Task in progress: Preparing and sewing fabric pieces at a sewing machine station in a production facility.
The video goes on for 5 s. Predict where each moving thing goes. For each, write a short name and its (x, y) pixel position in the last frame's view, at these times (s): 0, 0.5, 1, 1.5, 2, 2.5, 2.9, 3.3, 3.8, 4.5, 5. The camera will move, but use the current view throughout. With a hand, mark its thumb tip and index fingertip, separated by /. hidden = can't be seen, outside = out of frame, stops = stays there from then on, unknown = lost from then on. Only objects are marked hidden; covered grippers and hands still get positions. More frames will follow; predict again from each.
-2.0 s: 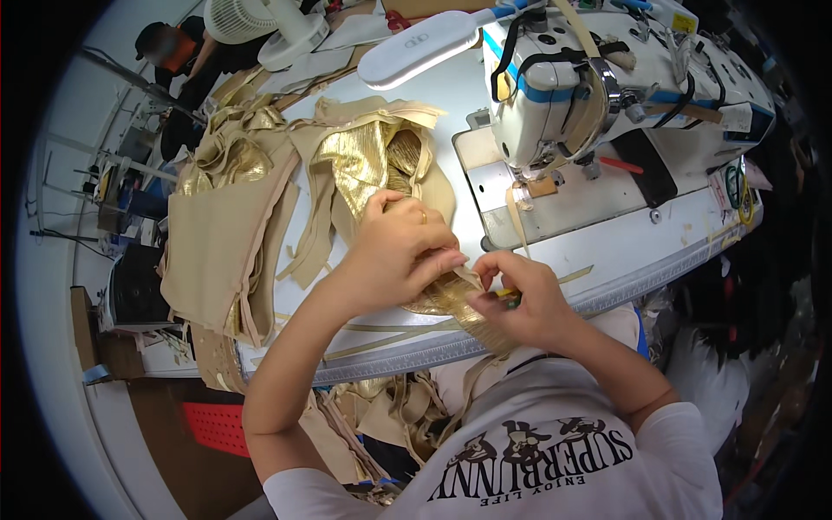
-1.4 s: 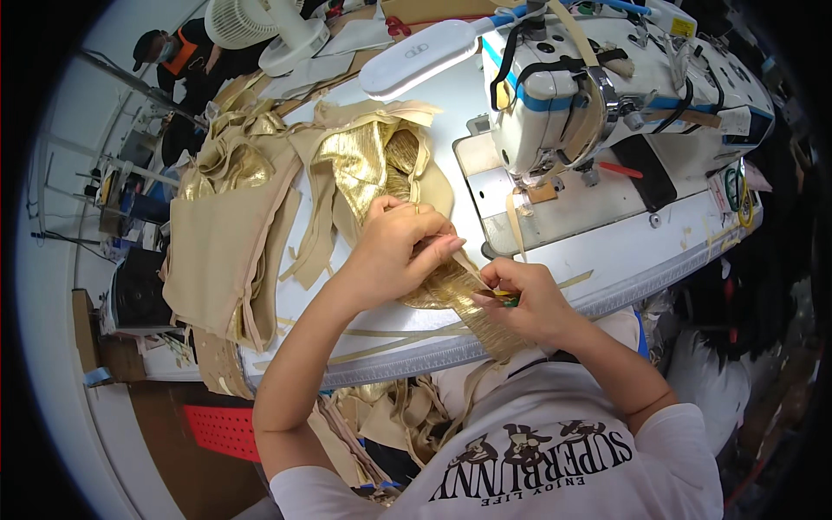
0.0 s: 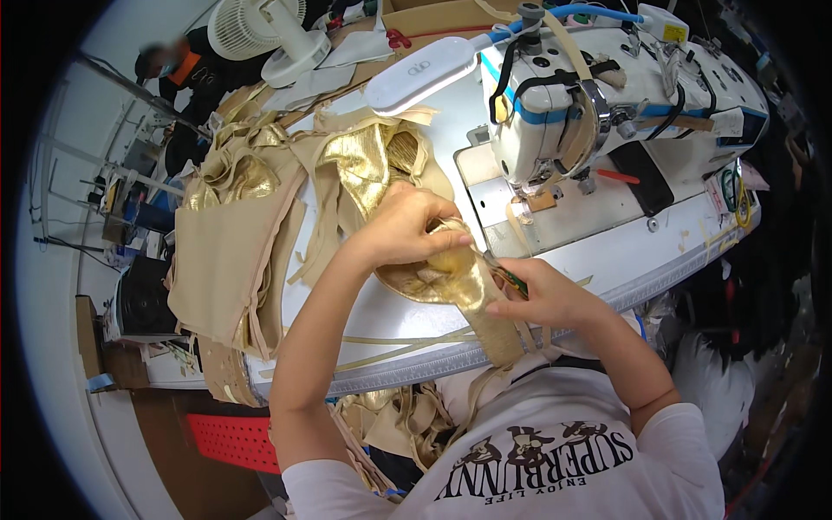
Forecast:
gold and beige garment: (400, 208) (411, 209) (410, 208) (408, 212) (406, 212) (406, 214) (401, 220) (400, 216) (399, 219) (408, 227) (353, 209)
yellow and green thread snips: (507, 277) (528, 274) (528, 324) (510, 302) (510, 303) (513, 298) (523, 281) (514, 275) (491, 294) (495, 270) (497, 267)
left hand: (467, 243)/(448, 230) (485, 303)/(478, 282) (482, 308)/(479, 300) (479, 310)/(476, 302) (473, 310)/(471, 304) (450, 296)/(452, 294) (491, 309)/(466, 283) (465, 294)/(461, 288) (465, 295)/(459, 291) (417, 206)/(443, 187) (435, 299)/(422, 267)
right hand: (489, 314)/(484, 293) (510, 286)/(514, 284) (518, 330)/(520, 316) (502, 311)/(513, 298) (502, 314)/(514, 298) (488, 303)/(482, 285) (490, 290)/(487, 280) (497, 289)/(502, 267) (497, 307)/(499, 291) (466, 295)/(465, 285) (493, 271)/(487, 260)

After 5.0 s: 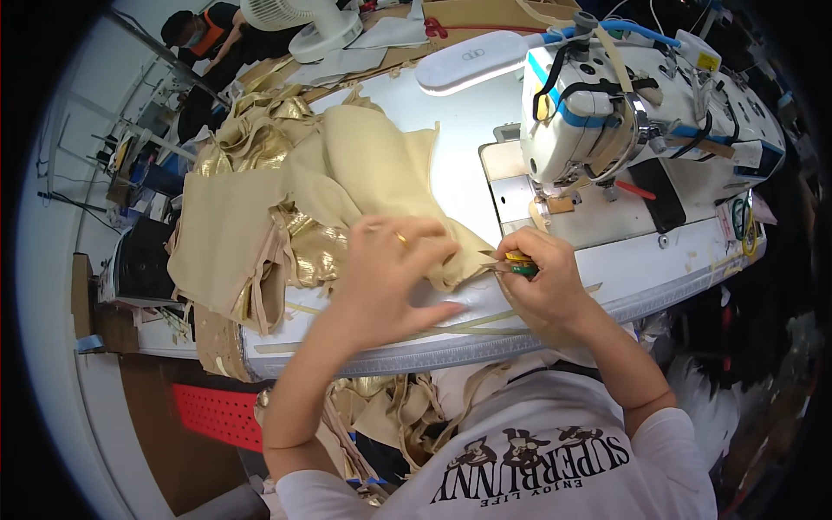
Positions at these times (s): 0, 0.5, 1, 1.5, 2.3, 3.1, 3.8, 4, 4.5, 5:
gold and beige garment: (374, 188) (389, 191) (404, 192) (411, 193) (417, 194) (407, 195) (405, 194) (405, 192) (408, 182) (407, 189)
yellow and green thread snips: (512, 263) (504, 284) (513, 309) (549, 287) (528, 266) (552, 260) (497, 280) (519, 275) (481, 283) (499, 268)
left hand: (448, 288)/(441, 254) (458, 277)/(464, 265) (471, 283)/(477, 276) (486, 292)/(499, 282) (493, 293)/(494, 285) (478, 289)/(480, 280) (482, 290)/(479, 279) (480, 291)/(478, 281) (459, 276)/(461, 267) (455, 264)/(446, 257)
right hand: (507, 267)/(503, 255) (516, 278)/(505, 258) (529, 301)/(523, 286) (526, 288)/(528, 273) (508, 281)/(511, 281) (525, 258)/(525, 258) (502, 289)/(503, 272) (503, 294)/(503, 270) (481, 291)/(479, 268) (475, 273)/(478, 268)

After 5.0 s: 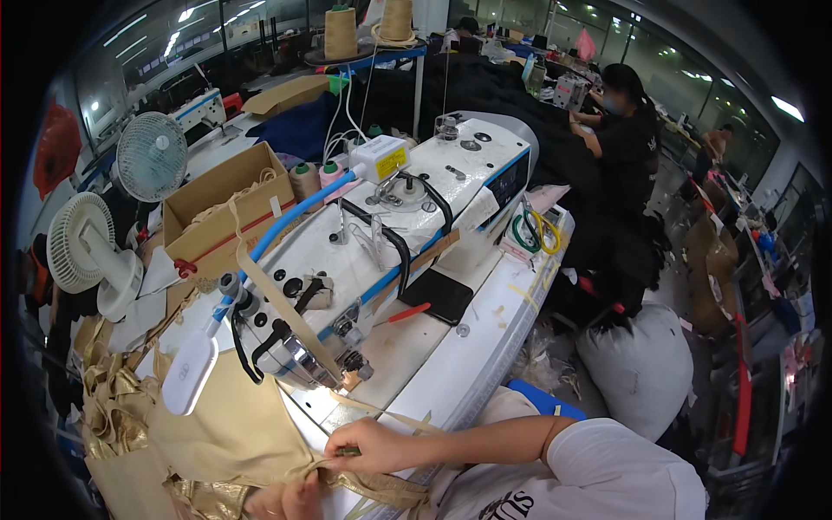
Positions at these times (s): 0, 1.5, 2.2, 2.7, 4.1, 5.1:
yellow and green thread snips: (347, 451) (353, 437) (345, 425) (348, 431) stops
left hand: (310, 476)/(297, 478) (309, 448)/(302, 451) (323, 455)/(315, 449) (324, 458)/(316, 448) (341, 459)/(331, 456) (308, 456)/(302, 456)
right hand: (332, 467)/(333, 461) (354, 453)/(347, 449) (331, 455)/(332, 434) (342, 452)/(335, 443) (354, 447)/(349, 444) (348, 446)/(337, 437)

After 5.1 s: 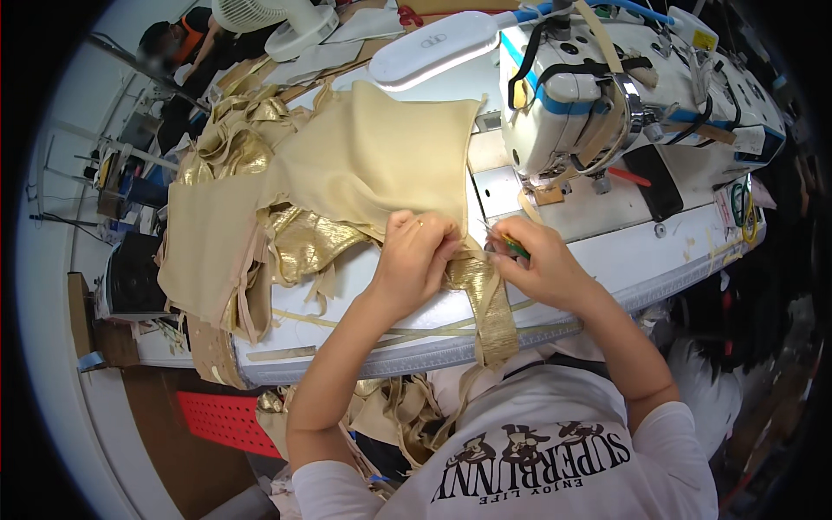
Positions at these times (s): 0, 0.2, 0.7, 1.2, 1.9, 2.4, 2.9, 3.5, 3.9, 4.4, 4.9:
yellow and green thread snips: (511, 244) (495, 260) (504, 250) (519, 262) (495, 293) (506, 259) (501, 269) (515, 273) (509, 270) (505, 270) (521, 261)
left hand: (451, 244)/(448, 239) (457, 239)/(456, 236) (460, 245)/(454, 241) (458, 264)/(454, 244) (453, 270)/(451, 261) (461, 277)/(451, 270) (463, 282)/(456, 275) (453, 287)/(460, 283) (454, 294)/(462, 291) (455, 296)/(461, 295) (458, 289)/(463, 290)
right hand: (497, 258)/(492, 243) (506, 270)/(498, 246) (512, 262)/(494, 244) (493, 269)/(504, 237) (488, 280)/(481, 263) (486, 267)/(485, 255) (492, 258)/(488, 246) (490, 278)/(490, 267) (482, 276)/(490, 267) (485, 282)/(489, 275) (495, 273)/(499, 262)

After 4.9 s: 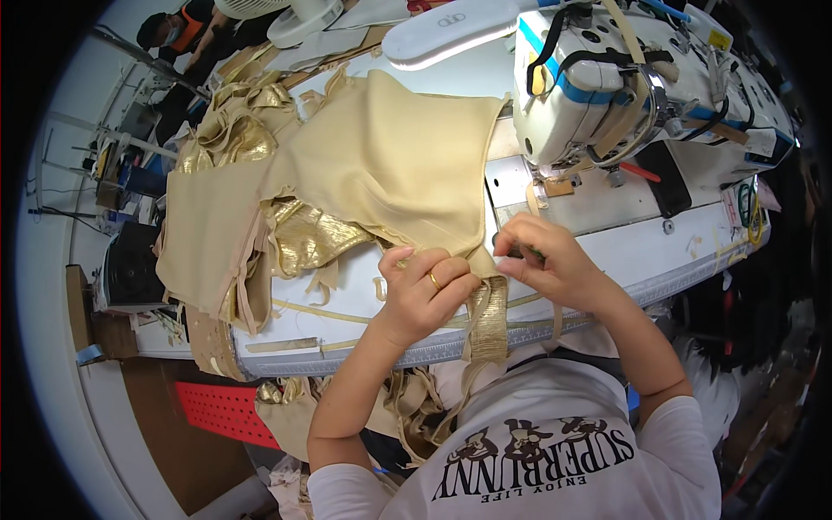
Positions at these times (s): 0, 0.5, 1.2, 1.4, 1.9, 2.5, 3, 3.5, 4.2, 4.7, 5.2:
gold and beige garment: (393, 175) (395, 176) (386, 179) (386, 179) (364, 183) (391, 184) (392, 193) (386, 196) stops
yellow and green thread snips: (530, 253) (509, 272) (495, 270) (516, 273) (666, 293) (480, 268) (533, 226) (475, 234) (496, 223) (485, 216) (478, 237)
left hand: (465, 280)/(470, 282) (483, 281)/(476, 268) (460, 284)/(456, 273) (471, 281)/(469, 268) (426, 262)/(418, 256) (411, 249)/(416, 230) (354, 221)/(370, 202) (388, 227)/(400, 204) (410, 234)/(407, 228) (417, 227)/(413, 227) (419, 229)/(412, 225)
right hand: (504, 265)/(507, 254) (498, 278)/(493, 264) (498, 268)/(501, 255) (485, 268)/(515, 276) (588, 285)/(603, 301) (464, 269)/(462, 252) (489, 237)/(495, 231) (444, 242)/(451, 225) (461, 249)/(465, 242) (449, 237)/(443, 239) (439, 246)/(444, 235)

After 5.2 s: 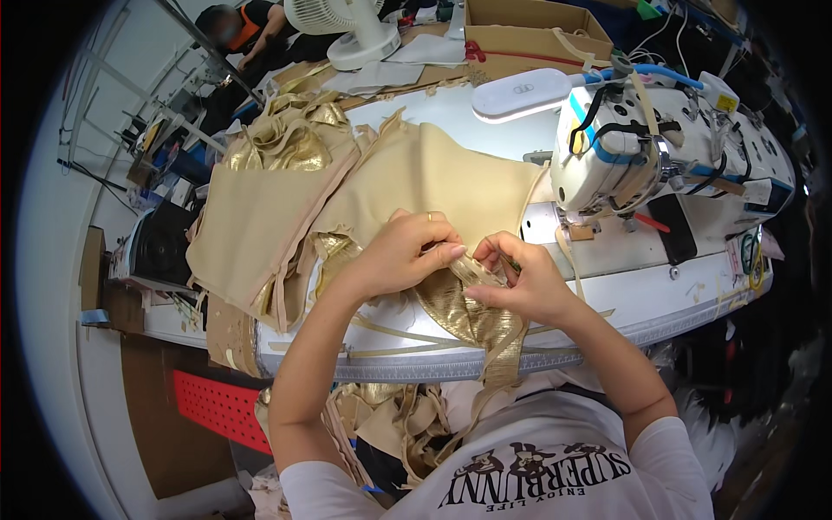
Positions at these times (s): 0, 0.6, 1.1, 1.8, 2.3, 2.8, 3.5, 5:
gold and beige garment: (432, 218) (432, 219) (432, 221) (436, 235) (436, 233) (437, 229) (432, 219) (441, 223)
yellow and green thread snips: (510, 268) (513, 257) (525, 250) (539, 254) (529, 273) (523, 280) (543, 256) (544, 265)
left hand: (461, 254)/(453, 251) (460, 250)/(451, 255) (460, 252)/(447, 249) (444, 262)/(436, 264) (423, 241)/(416, 246) (434, 228)/(437, 217) (496, 295)/(489, 284) (485, 293)/(486, 291)
right hand: (476, 271)/(480, 263) (485, 278)/(476, 270) (512, 278)/(502, 272) (516, 265)/(514, 258) (505, 291)/(503, 283) (500, 287)/(504, 283) (511, 280)/(516, 266) (519, 282)/(522, 276)

